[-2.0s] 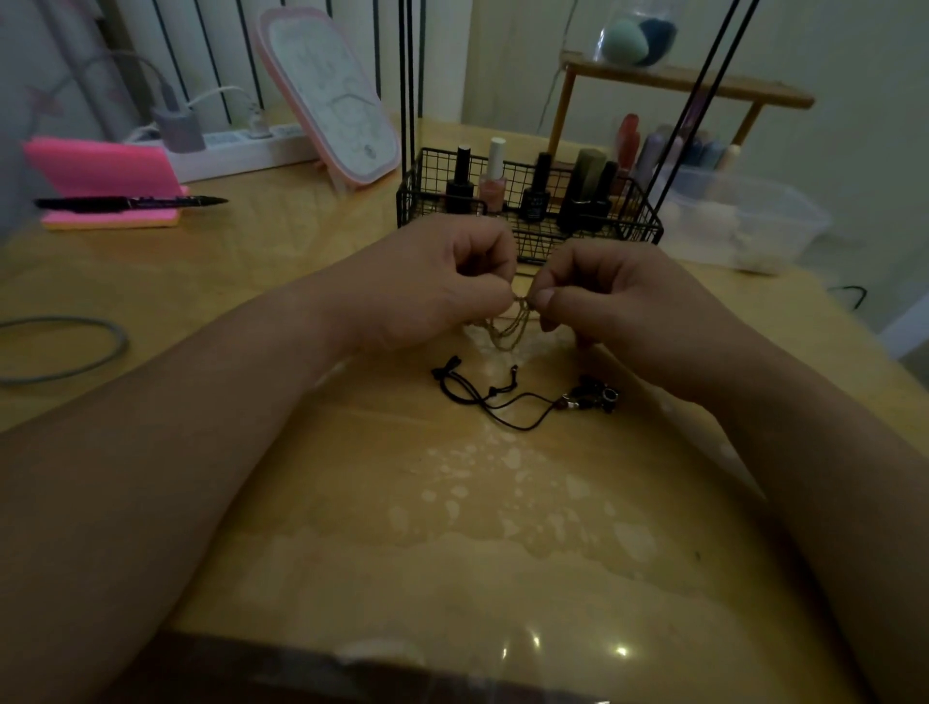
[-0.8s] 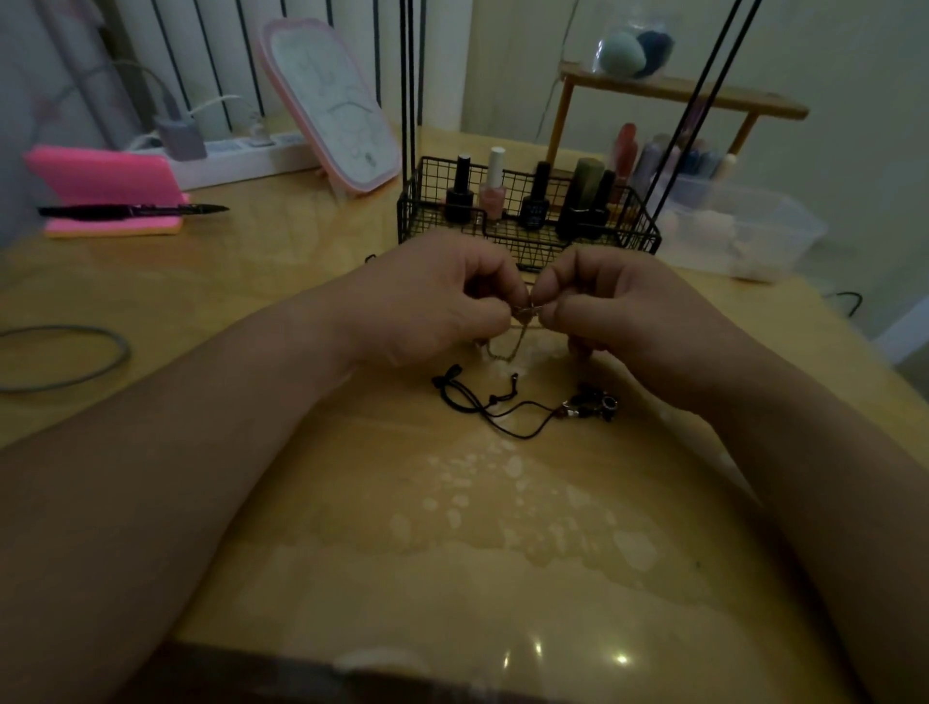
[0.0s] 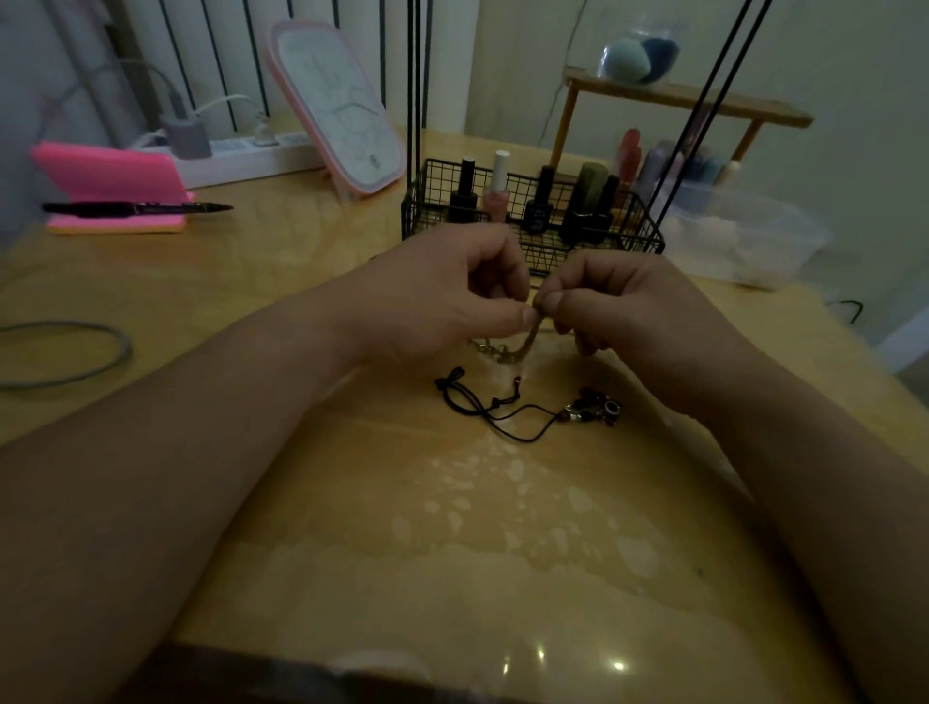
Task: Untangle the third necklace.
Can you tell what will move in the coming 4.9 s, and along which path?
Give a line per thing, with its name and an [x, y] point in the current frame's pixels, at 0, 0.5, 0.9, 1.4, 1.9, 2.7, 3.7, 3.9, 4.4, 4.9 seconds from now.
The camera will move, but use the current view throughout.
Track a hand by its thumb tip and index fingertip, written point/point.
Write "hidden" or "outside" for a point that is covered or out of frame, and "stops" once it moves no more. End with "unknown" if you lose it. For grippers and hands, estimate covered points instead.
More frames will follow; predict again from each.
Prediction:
gold chain necklace with pendant: [528, 331] [523, 327] [515, 328] [521, 325] [521, 320] [519, 313] [531, 322] [524, 316] [528, 304] [521, 301]
left hand: [527, 318]/[522, 299] [520, 301]/[523, 311] [521, 302]/[504, 300] [517, 309]/[533, 276] [523, 296]/[530, 296] [519, 281]/[519, 282] [509, 267]/[510, 263] [503, 290]/[511, 277] [495, 195]/[518, 254] [502, 195]/[492, 243]
right hand: [549, 307]/[543, 314] [542, 305]/[539, 313] [545, 317]/[539, 311] [558, 309]/[551, 303] [542, 316]/[538, 305] [534, 291]/[546, 323] [546, 307]/[541, 296] [548, 297]/[540, 293] [546, 324]/[541, 299] [550, 300]/[550, 286]

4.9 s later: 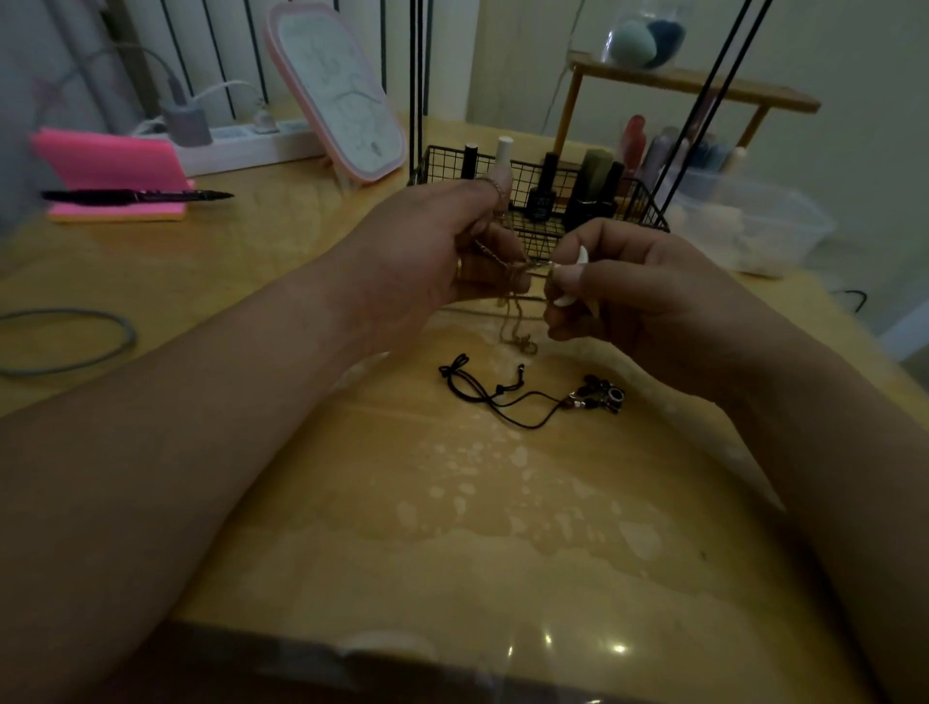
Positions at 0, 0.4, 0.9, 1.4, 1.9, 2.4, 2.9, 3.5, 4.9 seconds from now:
gold chain necklace with pendant: [525, 287] [533, 297] [541, 287] [539, 281] [544, 272] [550, 292] [549, 286] [549, 311] [564, 281]
left hand: [507, 179]/[496, 228] [519, 194]/[506, 251] [544, 146]/[471, 259] [508, 163]/[527, 247] [526, 152]/[528, 280] [516, 239]/[501, 244] [499, 252]/[496, 245] [544, 302]/[560, 291] [532, 305]/[533, 291]
right hand: [555, 286]/[555, 273] [551, 294]/[545, 279] [558, 314]/[544, 300] [563, 334]/[551, 299] [565, 293]/[558, 277] [577, 285]/[582, 301] [584, 243]/[590, 280] [591, 241]/[585, 274] [625, 192]/[598, 222]

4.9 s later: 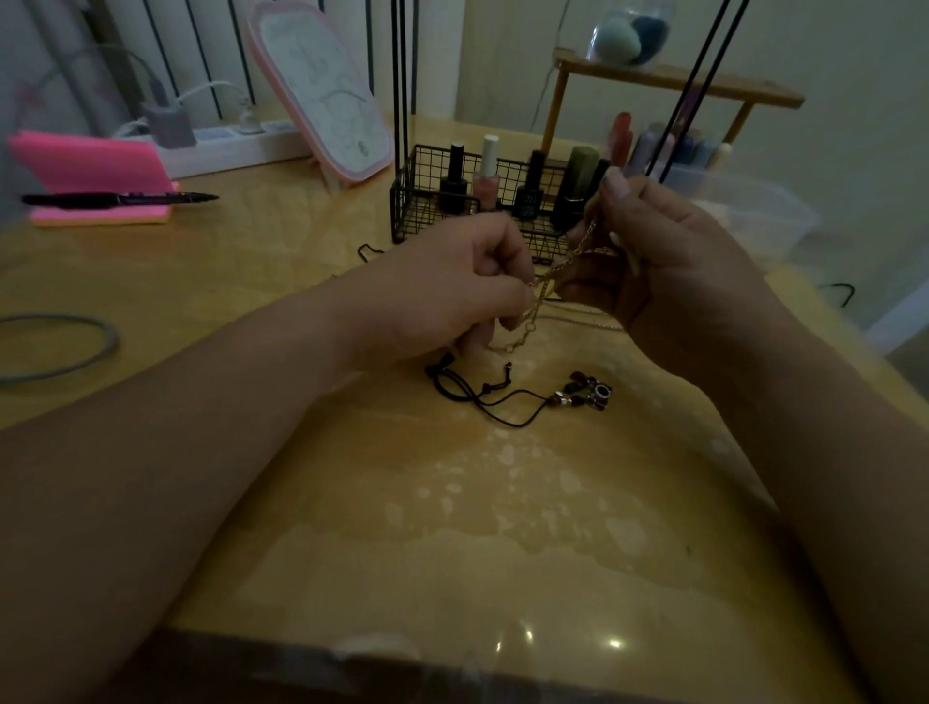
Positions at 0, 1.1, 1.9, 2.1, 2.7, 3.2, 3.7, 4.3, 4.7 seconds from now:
gold chain necklace with pendant: [549, 279] [533, 265] [526, 226] [535, 217] [524, 235] [502, 264] [530, 240] [523, 314] [538, 303]
left hand: [518, 303]/[518, 289] [504, 285]/[496, 273] [498, 229]/[487, 221] [501, 208]/[491, 232] [466, 142]/[487, 243] [501, 139]/[484, 243] [497, 180]/[464, 266] [484, 262]/[501, 246] [531, 315]/[531, 309]
right hand: [607, 189]/[581, 219] [605, 191]/[575, 216] [621, 178]/[592, 210] [632, 170]/[599, 194] [586, 231]/[570, 263] [533, 292]/[511, 296] [570, 213]/[582, 282] [566, 290]/[527, 288] [569, 300]/[551, 279]

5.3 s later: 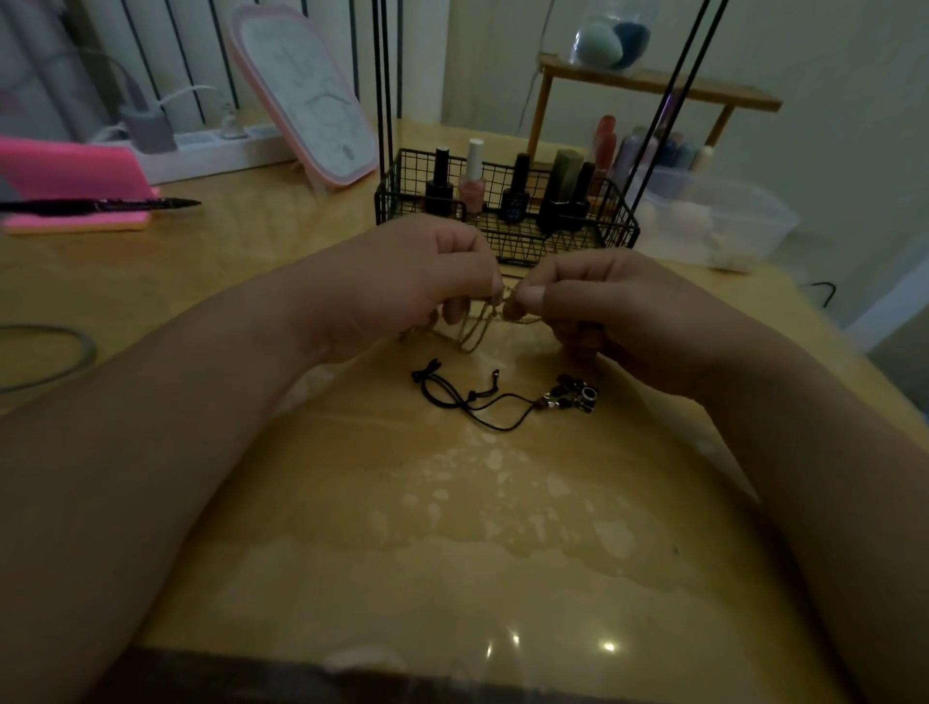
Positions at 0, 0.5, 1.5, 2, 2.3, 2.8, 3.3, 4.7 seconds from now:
gold chain necklace with pendant: [493, 309] [514, 296] [501, 298] [508, 309] [507, 314] [503, 309] [499, 299] [507, 302]
left hand: [492, 287]/[493, 302] [495, 305]/[507, 291] [489, 280]/[507, 264] [497, 306]/[499, 297] [515, 313]/[512, 306] [501, 283]/[490, 308] [509, 269]/[499, 302] [501, 280]/[502, 290]
right hand: [526, 303]/[511, 318] [548, 241]/[557, 268] [526, 312]/[523, 318] [527, 299]/[522, 306] [522, 290]/[526, 299] [522, 303]/[528, 283] [500, 296]/[505, 317] [540, 301]/[518, 296]

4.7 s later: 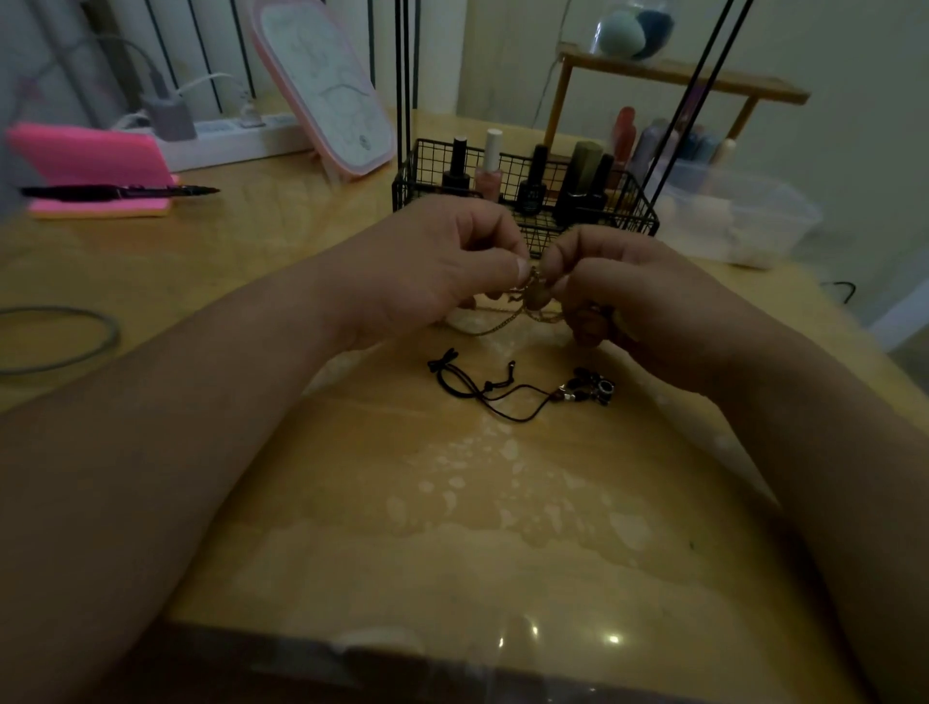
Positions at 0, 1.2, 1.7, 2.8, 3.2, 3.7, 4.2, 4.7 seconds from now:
gold chain necklace with pendant: [525, 293] [524, 280] [525, 281] [533, 274] [539, 283] [530, 272] [532, 284] [538, 284]
left hand: [519, 272]/[521, 282] [503, 283]/[503, 276] [504, 282]/[501, 271] [516, 260]/[512, 276] [515, 280]/[512, 278] [509, 274]/[512, 277] [516, 278]/[513, 281] [509, 276]/[515, 265]
right hand: [559, 293]/[537, 288] [546, 281]/[537, 302] [549, 277]/[570, 279] [542, 278]/[540, 290] [559, 275]/[565, 288] [540, 287]/[535, 273] [534, 290]/[540, 276] [552, 283]/[547, 263]

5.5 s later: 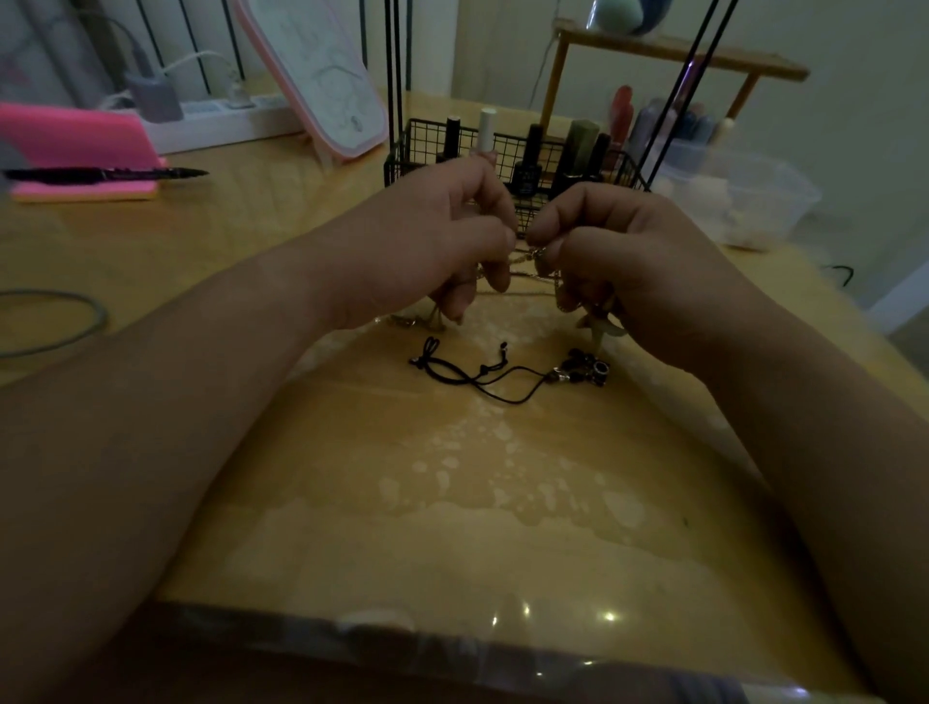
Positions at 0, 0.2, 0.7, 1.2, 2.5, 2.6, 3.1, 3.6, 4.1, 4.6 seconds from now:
gold chain necklace with pendant: [528, 258] [533, 255] [526, 264] [517, 276] stops
left hand: [504, 241]/[505, 236] [519, 269]/[515, 247] [513, 252]/[514, 255] [507, 249]/[506, 258] [513, 248]/[513, 253] [513, 251]/[514, 254] [506, 256]/[505, 259] [510, 250]/[509, 255] [499, 244]/[508, 235] [508, 254]/[512, 260]
right hand: [547, 259]/[532, 246] [548, 260]/[538, 244] [542, 263]/[531, 245] [528, 262]/[523, 261] [527, 256]/[532, 249] [524, 258]/[530, 251] [521, 262]/[526, 254] [517, 265]/[530, 260] [521, 264]/[526, 260] [524, 259]/[530, 255]

